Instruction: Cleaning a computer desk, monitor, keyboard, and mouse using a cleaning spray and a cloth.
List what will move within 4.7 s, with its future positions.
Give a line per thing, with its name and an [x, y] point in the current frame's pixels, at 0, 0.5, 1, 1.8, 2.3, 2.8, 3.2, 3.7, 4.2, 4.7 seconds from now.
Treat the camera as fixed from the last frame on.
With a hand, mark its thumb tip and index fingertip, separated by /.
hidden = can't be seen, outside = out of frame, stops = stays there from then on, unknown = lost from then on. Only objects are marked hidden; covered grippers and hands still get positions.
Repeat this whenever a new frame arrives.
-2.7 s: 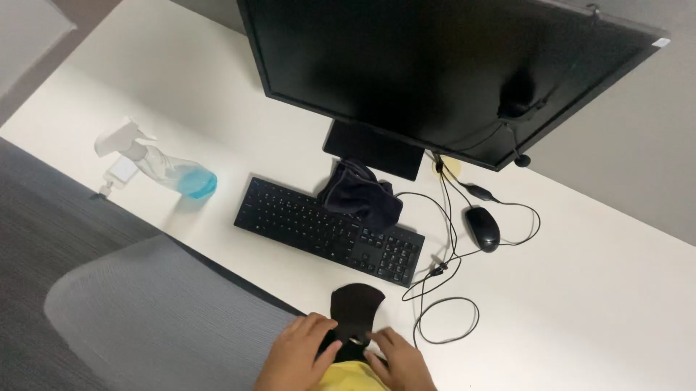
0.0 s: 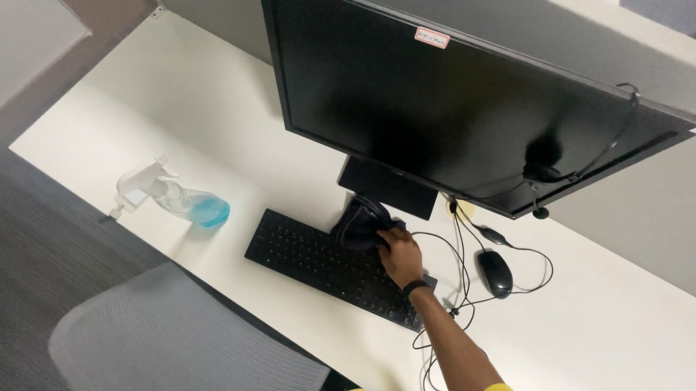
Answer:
dark navy cleaning cloth: [364, 224] [367, 255] [363, 261] [295, 250] [382, 291] [372, 281] [374, 276] [281, 248] [373, 275] [374, 284]
black keyboard: [339, 270] [339, 270] [339, 270] [356, 273] [347, 279] [344, 268] [339, 259] [347, 272] [334, 262] [333, 263]
right hand: [381, 244]/[380, 229] [394, 273]/[390, 258] [376, 295]/[373, 251] [295, 287]/[284, 257] [383, 324]/[390, 292] [366, 317]/[369, 283] [384, 312]/[370, 282] [277, 278]/[263, 255] [381, 309]/[375, 281] [359, 318]/[361, 290]

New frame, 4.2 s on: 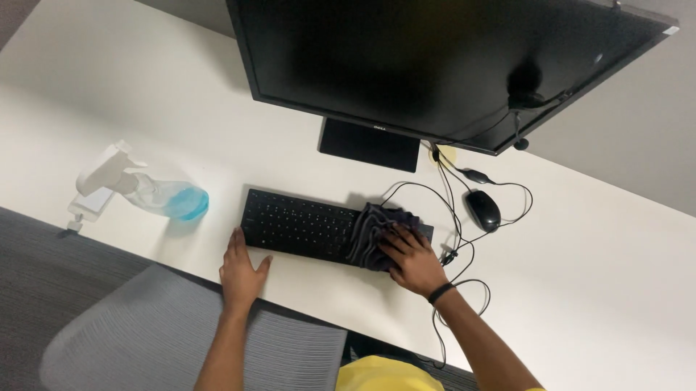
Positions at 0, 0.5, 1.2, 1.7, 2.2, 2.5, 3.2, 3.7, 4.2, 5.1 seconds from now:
dark navy cleaning cloth: [383, 238] [383, 246] [381, 239] [381, 253] [345, 246] [321, 227] [341, 241] [402, 244] [357, 288] [282, 255]
black keyboard: [335, 230] [336, 232] [336, 237] [333, 232] [333, 237] [335, 240] [330, 235] [320, 235] [325, 229] [362, 203]
left hand: [270, 257]/[237, 228] [272, 252]/[237, 227] [276, 258]/[236, 229] [269, 253]/[233, 227] [266, 255]/[235, 227] [268, 261]/[236, 231] [265, 260]/[232, 228] [240, 237]/[221, 228] [226, 209]/[239, 205] [222, 197]/[242, 193]
right hand: [391, 270]/[382, 244] [370, 281]/[369, 254] [372, 267]/[368, 238] [389, 291]/[374, 266] [350, 278]/[334, 254] [310, 253]/[307, 221] [348, 278]/[337, 251] [405, 273]/[403, 245] [370, 321]/[361, 295] [258, 275]/[252, 257]

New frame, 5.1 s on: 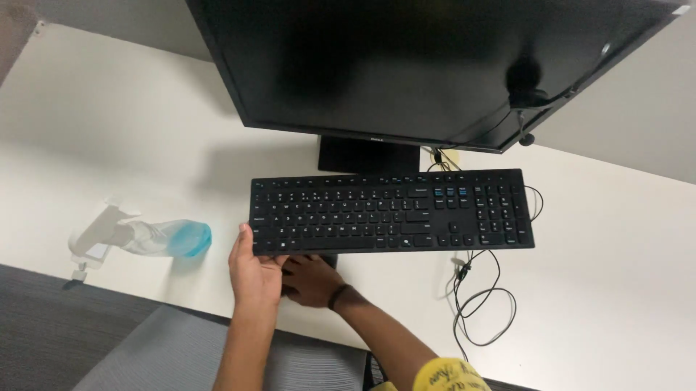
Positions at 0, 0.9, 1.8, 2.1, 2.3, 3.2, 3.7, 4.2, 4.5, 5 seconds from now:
dark navy cleaning cloth: [308, 272] [427, 318] [478, 252] [480, 272] [545, 285] [539, 207] [517, 205] [523, 210] [548, 208] [557, 216]
black keyboard: [389, 212] [335, 227] [338, 248] [337, 249] [334, 252] [363, 237] stops
black wired mouse: [498, 195] [498, 195] [498, 195] [498, 195] [498, 195] [504, 214] [486, 219] [499, 203] [501, 212] [506, 204]
left hand: [240, 226]/[261, 219] [228, 238]/[241, 229] [246, 246]/[252, 240] [248, 242]/[244, 242] [250, 246]/[244, 244] [496, 230]/[484, 205] [484, 232]/[475, 204] [489, 214]/[490, 202] [491, 226]/[497, 191] [509, 227]/[496, 188]
right hand: [287, 296]/[277, 279] [434, 361]/[419, 329] [463, 276]/[471, 252] [483, 289]/[488, 268] [577, 292]/[568, 274] [542, 211]/[548, 192] [511, 216]/[517, 192] [517, 221]/[530, 195] [550, 202]/[561, 187] [558, 219]/[554, 203]

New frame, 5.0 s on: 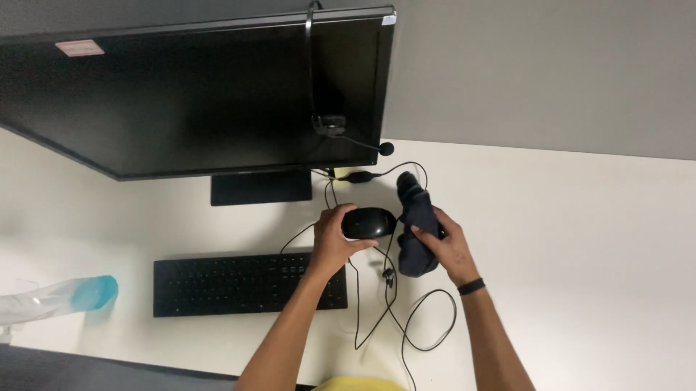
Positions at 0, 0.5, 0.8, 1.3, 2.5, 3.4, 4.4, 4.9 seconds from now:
dark navy cleaning cloth: [418, 226] [349, 244] [329, 257] [325, 258] [344, 268] [347, 238] [339, 244] [380, 263]
black wired mouse: [368, 223] [320, 229] hidden hidden [323, 249] [331, 252] [321, 253] [326, 234]
left hand: [374, 246]/[355, 208] [338, 229]/[318, 202] [312, 238]/[334, 229] [304, 234]/[329, 228] [300, 238]/[309, 236] [339, 249]/[333, 237] [305, 243]/[327, 232] [330, 223]/[320, 218]
right hand: [413, 230]/[417, 212] [349, 247]/[344, 232] [318, 255]/[327, 228] [321, 264]/[327, 237] [354, 241]/[331, 236] [348, 224]/[338, 223] [337, 235]/[331, 232] [402, 254]/[384, 248]

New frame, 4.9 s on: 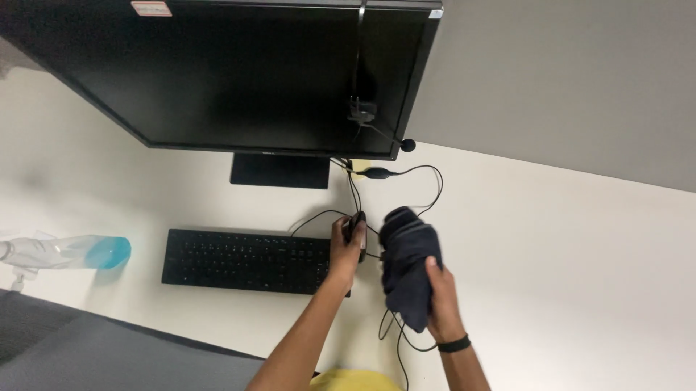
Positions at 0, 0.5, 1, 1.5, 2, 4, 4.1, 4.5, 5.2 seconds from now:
dark navy cleaning cloth: [409, 266] [445, 266] [512, 269] [456, 231] [456, 191] [425, 293] [426, 290] [424, 296] [578, 356]
black wired mouse: [357, 232] [375, 234] [373, 237] [359, 242] stops
clear spray bottle of blue cleaner: [59, 252] [59, 252] [59, 252] [59, 252] [59, 252] hidden [106, 211] [266, 283] [371, 349]
thin black cable with clip: hidden [409, 277] [417, 269] [369, 316] [340, 319] [327, 304] stops
left hand: [361, 223]/[350, 218] [389, 247]/[374, 219] [404, 260]/[404, 241] [366, 291]/[356, 275] [334, 285]/[332, 275] unknown
right hand: [432, 259]/[412, 253] [445, 257]/[451, 261] [535, 255]/[531, 257] [433, 247]/[435, 222] [438, 205]/[440, 183] [405, 310]/[411, 286] [403, 309]/[409, 284] [409, 317]/[413, 290] [553, 357]/[571, 341]

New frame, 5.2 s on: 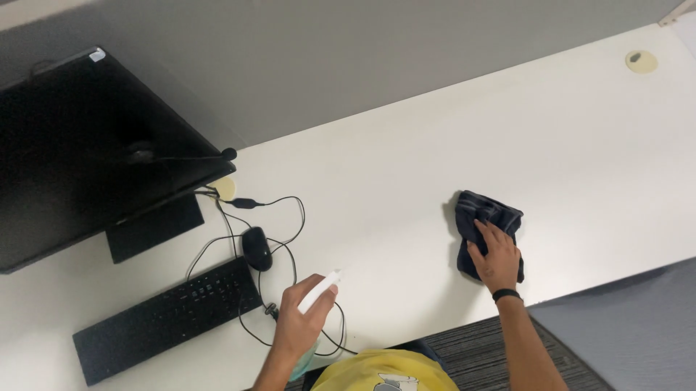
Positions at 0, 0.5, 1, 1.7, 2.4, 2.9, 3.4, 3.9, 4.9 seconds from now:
dark navy cleaning cloth: [487, 231] [485, 232] [485, 231] [461, 239] [368, 250] [425, 197] [397, 311] [426, 215] [309, 158]
clear spray bottle of blue cleaner: [307, 331] [326, 311] [319, 305] [315, 301] [289, 291] [286, 294] [276, 281] [288, 280] [288, 277]
left hand: [335, 289]/[334, 295] [346, 272]/[349, 281] [360, 256]/[357, 269] [330, 268]/[325, 269] [297, 279]/[299, 271] [292, 285]/[295, 272] [280, 274]/[280, 263] [303, 271]/[302, 265] [309, 276]/[310, 271]
right hand: [470, 243]/[479, 221] [466, 243]/[474, 222] [464, 243]/[473, 222] [441, 258]/[445, 235] [370, 283]/[355, 261] [405, 219]/[402, 198] [401, 350]/[381, 328] [417, 232]/[413, 210] [304, 175]/[294, 158]

